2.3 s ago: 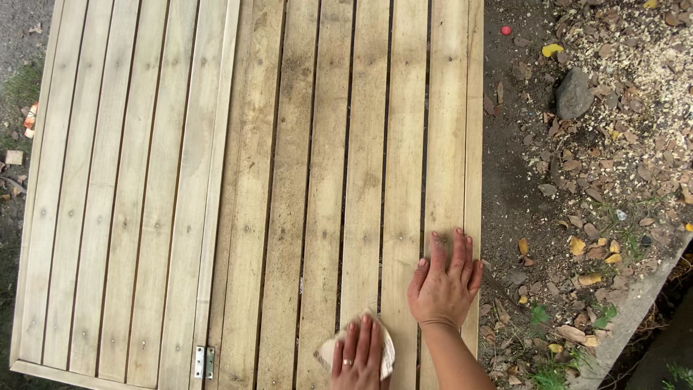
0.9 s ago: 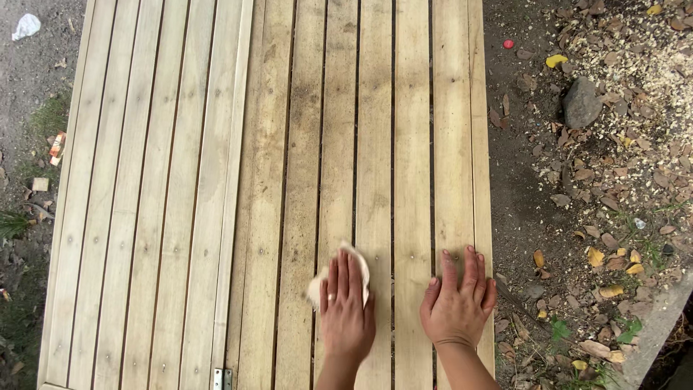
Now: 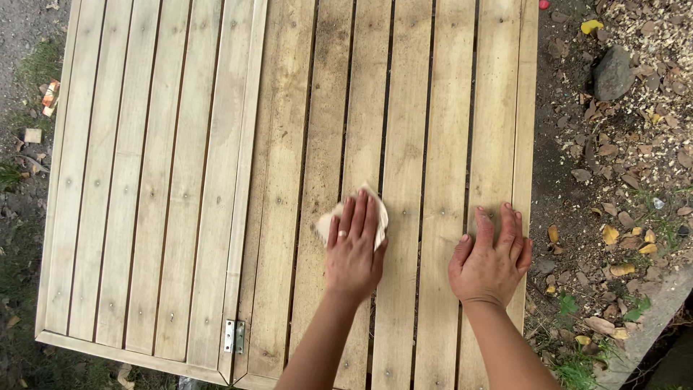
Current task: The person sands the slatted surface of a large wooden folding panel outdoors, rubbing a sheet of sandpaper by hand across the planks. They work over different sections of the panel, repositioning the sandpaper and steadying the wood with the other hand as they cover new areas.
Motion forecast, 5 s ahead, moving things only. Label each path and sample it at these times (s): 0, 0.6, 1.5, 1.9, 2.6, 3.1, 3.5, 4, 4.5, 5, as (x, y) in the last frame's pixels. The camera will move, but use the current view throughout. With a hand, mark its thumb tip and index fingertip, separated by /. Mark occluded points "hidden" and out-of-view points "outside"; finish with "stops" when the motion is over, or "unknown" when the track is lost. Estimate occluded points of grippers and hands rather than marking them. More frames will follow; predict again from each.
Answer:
folded beige sandpaper sheet: (354, 217) (364, 183) (316, 116) (316, 291) (334, 163) (332, 158) stops
left hand: (385, 240)/(367, 200) (396, 201)/(378, 161) (349, 127)/(330, 88) (349, 285)/(336, 248) (361, 183)/(349, 142) stops
right hand: (468, 238)/(478, 210) (469, 239)/(479, 211) (391, 232)/(392, 200) (390, 230)/(395, 197) (391, 211)/(394, 195) (395, 236)/(401, 200) (397, 235)/(403, 202) (397, 235)/(403, 199) stops

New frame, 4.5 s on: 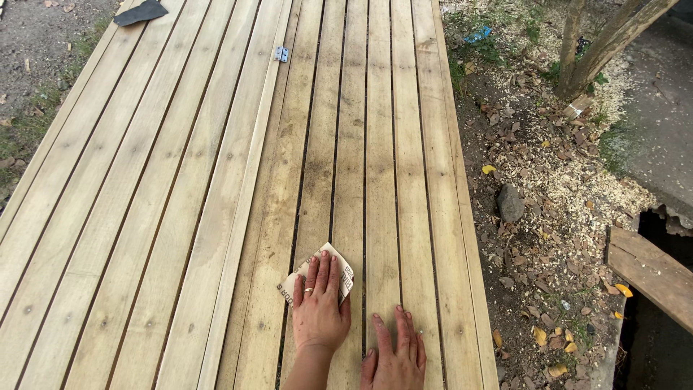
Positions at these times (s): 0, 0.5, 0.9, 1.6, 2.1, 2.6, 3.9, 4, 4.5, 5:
folded beige sandpaper sheet: (318, 276) (319, 276) (289, 322) (259, 228) (265, 351) (277, 257) (318, 269) (325, 219) (334, 220) (343, 221)
left hand: (343, 296)/(334, 255) (343, 299)/(334, 258) (307, 356)/(300, 312) (289, 247)/(275, 211) (296, 356)/(285, 318) (304, 272)/(297, 234) (346, 279)/(339, 248) (351, 232)/(345, 206) outside/(331, 376) (343, 230)/(345, 235)
right hand: (376, 353)/(378, 313) (375, 352)/(378, 312) (373, 351)/(377, 316) (374, 353)/(378, 318) (374, 352)/(378, 318) (375, 354)/(379, 318) (373, 355)/(377, 320) (374, 354)/(377, 318) (372, 352)/(375, 317) (378, 320)/(399, 295)

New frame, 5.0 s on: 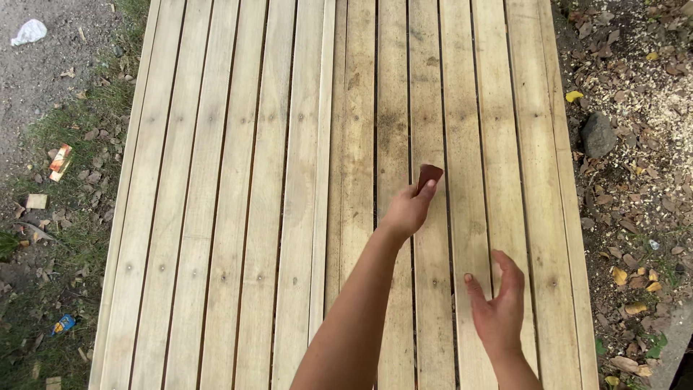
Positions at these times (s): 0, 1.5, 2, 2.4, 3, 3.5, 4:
folded beige sandpaper sheet: (429, 178) (366, 228) (370, 278) (357, 154) (359, 265) outside (359, 310)
left hand: (432, 189)/(429, 191) (321, 226)/(315, 195) (320, 225)/(314, 194) (316, 226)/(313, 195) (300, 241)/(303, 210) (299, 312)/(297, 278) (299, 309)/(299, 275)
right hand: (470, 274)/(488, 249) (375, 236)/(369, 205) (378, 291)/(370, 261) (321, 163)/(330, 132) (334, 281)/(325, 252) outside/(325, 355) (336, 342)/(326, 302)

